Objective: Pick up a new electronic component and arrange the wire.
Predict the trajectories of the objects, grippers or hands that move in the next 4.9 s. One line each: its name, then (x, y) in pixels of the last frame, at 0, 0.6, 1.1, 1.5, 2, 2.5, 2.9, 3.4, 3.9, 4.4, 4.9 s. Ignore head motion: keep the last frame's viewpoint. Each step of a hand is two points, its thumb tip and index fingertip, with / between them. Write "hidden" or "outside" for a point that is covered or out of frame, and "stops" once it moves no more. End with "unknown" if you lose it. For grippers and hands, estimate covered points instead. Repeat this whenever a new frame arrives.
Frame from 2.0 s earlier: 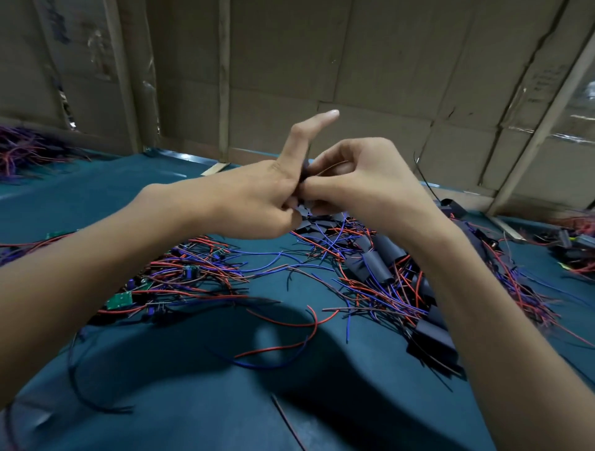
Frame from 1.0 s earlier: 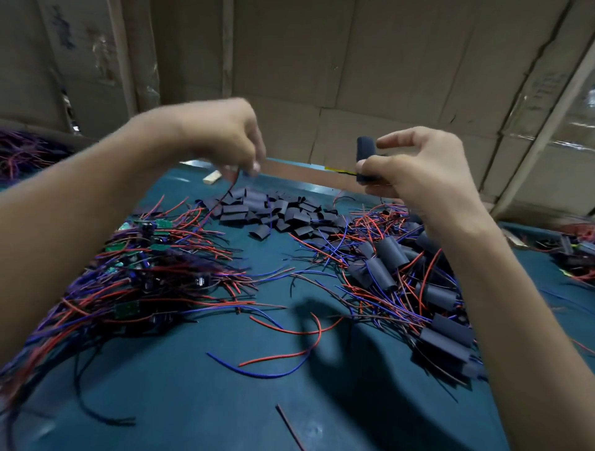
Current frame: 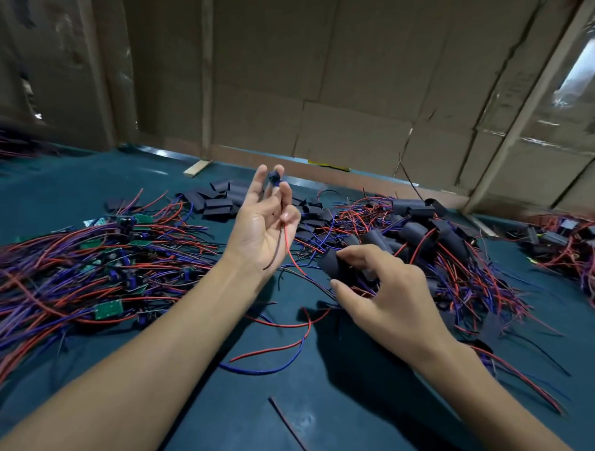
black heat-shrink sleeve: (333, 265) (307, 303) (311, 311) (305, 309) (300, 314) (308, 289) (329, 279) (365, 251) (379, 251) (389, 251) (387, 252)
small circuit board with wires: (275, 180) (279, 183) (279, 164) (277, 162) (267, 162) (265, 155) (299, 183) (359, 225) (357, 236) (368, 242) (364, 240)
left hand: (287, 195)/(272, 167) (281, 168)/(286, 167) (298, 160)/(306, 150) (299, 160)/(302, 148) (292, 156)/(294, 151) (286, 148)/(295, 153) (296, 160)/(316, 172) (356, 203)/(389, 214) (345, 230)/(369, 192) (368, 246)/(351, 179) (355, 236)/(342, 198)
right hand: (335, 283)/(339, 255) (317, 321)/(308, 292) (322, 318)/(301, 300) (312, 320)/(292, 297) (309, 314)/(280, 304) (311, 288)/(295, 270) (313, 301)/(310, 265) (346, 256)/(369, 230) (361, 252)/(387, 230) (369, 261)/(394, 227) (369, 263)/(386, 226)

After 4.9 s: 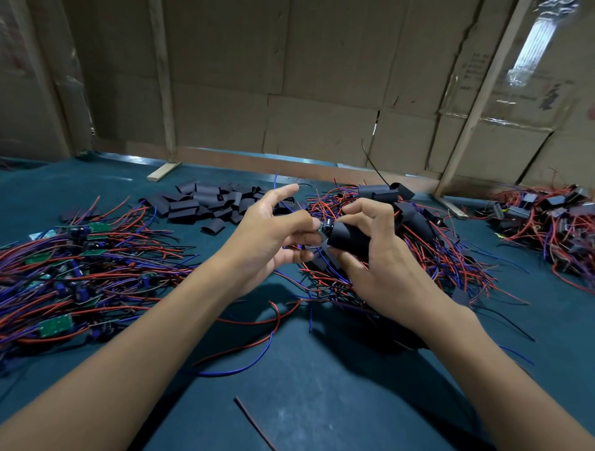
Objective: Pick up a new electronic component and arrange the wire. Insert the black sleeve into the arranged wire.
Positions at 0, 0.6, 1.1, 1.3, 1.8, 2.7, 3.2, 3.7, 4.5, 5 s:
black heat-shrink sleeve: (349, 238) (339, 248) (427, 206) (468, 221) hidden hidden hidden hidden hidden hidden
small circuit board with wires: (326, 228) (322, 242) (404, 202) (451, 219) hidden hidden hidden hidden hidden hidden
black heat-shrink sleeve: hidden hidden hidden hidden (261, 195) (317, 269) (330, 257) (316, 253) (332, 252) (338, 247)
small circuit board with wires: hidden hidden hidden hidden hidden hidden (118, 257) (243, 180) (271, 261) (286, 274)
left hand: (316, 225)/(303, 188) (315, 240)/(310, 186) (241, 211)/(229, 175) (222, 236)/(224, 211) (272, 213)/(272, 195) (317, 276)/(340, 211) (124, 271)/(126, 252) (244, 184)/(241, 181) (249, 265)/(273, 252) (295, 286)/(289, 268)
right hand: (334, 250)/(344, 211) (322, 261)/(335, 217) (404, 212)/(409, 193) (439, 230)/(440, 218) (371, 223)/(378, 196) (321, 280)/(304, 269) (316, 261)/(328, 254) (314, 265)/(329, 254) (325, 259)/(332, 234) (332, 251)/(340, 231)

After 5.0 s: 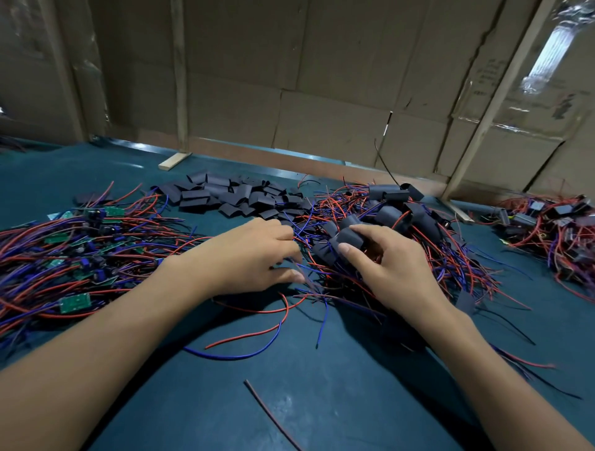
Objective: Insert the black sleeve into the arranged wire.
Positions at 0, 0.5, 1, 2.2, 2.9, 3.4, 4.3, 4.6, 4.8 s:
black heat-shrink sleeve: (348, 243) (356, 231) (334, 251) (328, 249) (312, 263) (311, 262) (346, 248) (342, 250) (339, 249)
small circuit board with wires: (296, 266) (296, 278) (282, 242) (279, 240) (279, 246) (287, 252) (293, 241) (311, 244) (315, 242)
left hand: (304, 278)/(299, 260) (318, 272)/(324, 258) (300, 219)/(265, 245) (296, 214)/(269, 242) (299, 218)/(273, 240) (302, 225)/(280, 236) (300, 246)/(294, 228) (308, 250)/(320, 206) (312, 245)/(317, 226)
right hand: (342, 246)/(350, 227) (349, 235)/(356, 226) (329, 260)/(331, 239) (326, 259)/(324, 235) (307, 274)/(304, 250) (303, 271)/(305, 251) (339, 258)/(344, 238) (336, 259)/(339, 236) (333, 261)/(335, 238)

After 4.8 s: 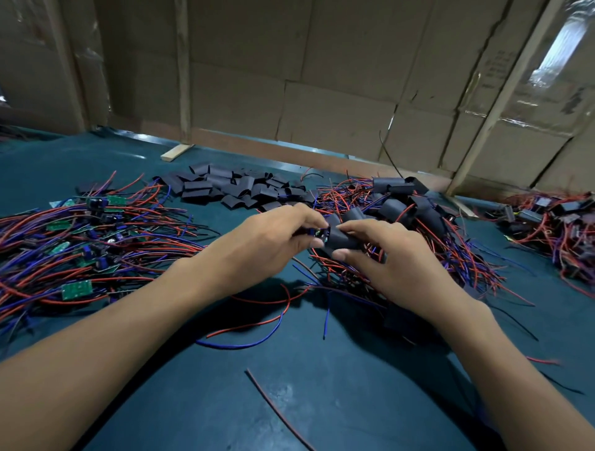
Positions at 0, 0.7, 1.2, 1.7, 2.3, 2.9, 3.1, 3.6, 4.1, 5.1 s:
black heat-shrink sleeve: (342, 242) (339, 238) (409, 232) hidden hidden hidden hidden hidden hidden hidden
small circuit board with wires: (319, 233) (321, 227) (395, 233) hidden hidden hidden hidden hidden hidden hidden
small circuit board with red and black wires: hidden hidden hidden hidden (331, 269) (289, 214) (267, 167) (326, 257) (399, 208) (428, 201)
left hand: (316, 237)/(320, 218) (322, 241)/(328, 212) (237, 202)/(238, 182) (225, 214)/(231, 213) (348, 238)/(363, 211) (279, 222)/(284, 207) (261, 177)/(264, 156) (335, 267)/(346, 218) (252, 197)/(252, 182) (285, 178)/(278, 141)
right hand: (337, 253)/(339, 230) (333, 255)/(334, 221) (404, 244)/(396, 230) (446, 226)/(419, 206) (327, 264)/(323, 265) (353, 256)/(339, 252) (358, 248)/(351, 245) (327, 251)/(320, 252) (396, 197)/(393, 201) (419, 187)/(415, 207)

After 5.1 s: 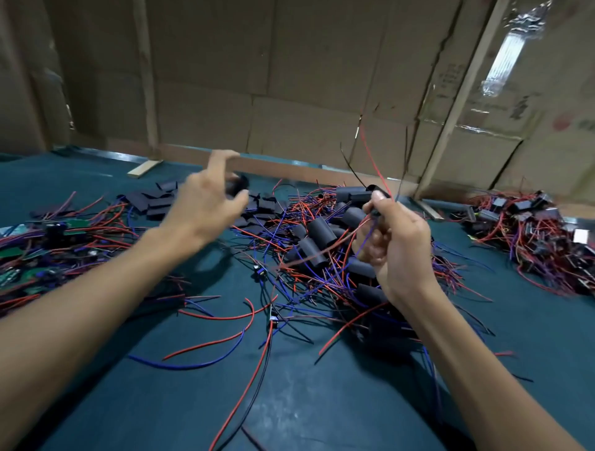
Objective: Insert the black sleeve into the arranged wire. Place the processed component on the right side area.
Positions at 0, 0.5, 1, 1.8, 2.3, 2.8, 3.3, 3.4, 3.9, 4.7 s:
small circuit board with red and black wires: (378, 209) (395, 205) (433, 192) (410, 208) (406, 211) (375, 210) (310, 232) (306, 230) (316, 235) hidden
black heat-shrink sleeve: (236, 185) (303, 253) (330, 286) (331, 296) (333, 302) (321, 269) (292, 235) (287, 234) (301, 238) hidden
left hand: (245, 191)/(237, 156) (305, 264)/(304, 215) (328, 300)/(333, 239) (327, 309)/(341, 250) (334, 314)/(347, 252) (327, 281)/(322, 220) (294, 247)/(290, 200) (289, 245)/(289, 200) (298, 247)/(301, 207) (243, 211)/(247, 194)
right hand: (370, 196)/(366, 215) (392, 186)/(388, 206) (446, 167)/(426, 189) (420, 184)/(406, 205) (418, 188)/(398, 207) (389, 185)/(358, 195) (312, 225)/(309, 226) (313, 228)/(308, 226) (319, 237)/(318, 231) (496, 214)/(502, 207)

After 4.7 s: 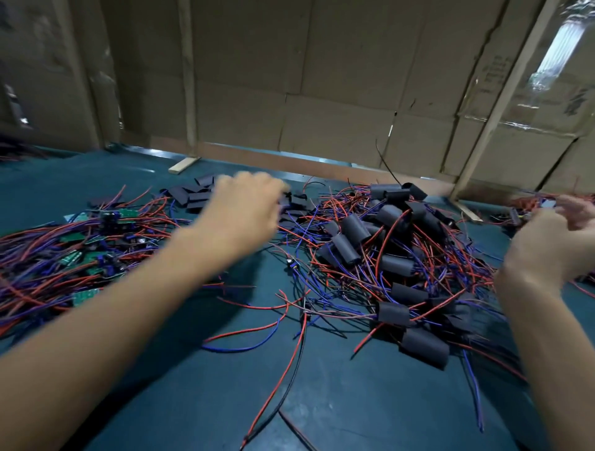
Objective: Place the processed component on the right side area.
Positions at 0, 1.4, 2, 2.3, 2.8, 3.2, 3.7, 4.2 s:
green circuit board with long wires: hidden (351, 264) (344, 282) (341, 291) (342, 295) (403, 215) (441, 201) (447, 196)
black heat-shrink sleeve: hidden hidden (248, 191) (297, 204) (296, 216) (291, 200) (369, 280) (376, 308)
left hand: (278, 205)/(283, 190) (286, 150)/(281, 147) (260, 202)/(246, 183) (303, 199)/(295, 187) (306, 234)/(300, 210) (304, 210)/(287, 187) (370, 293)/(367, 242) (367, 324)/(379, 257)
right hand: (549, 215)/(557, 207) (368, 203)/(344, 220) (314, 252)/(346, 200) (359, 214)/(387, 209) (331, 285)/(354, 297) (397, 199)/(392, 213) (450, 188)/(447, 220) (457, 179)/(451, 220)

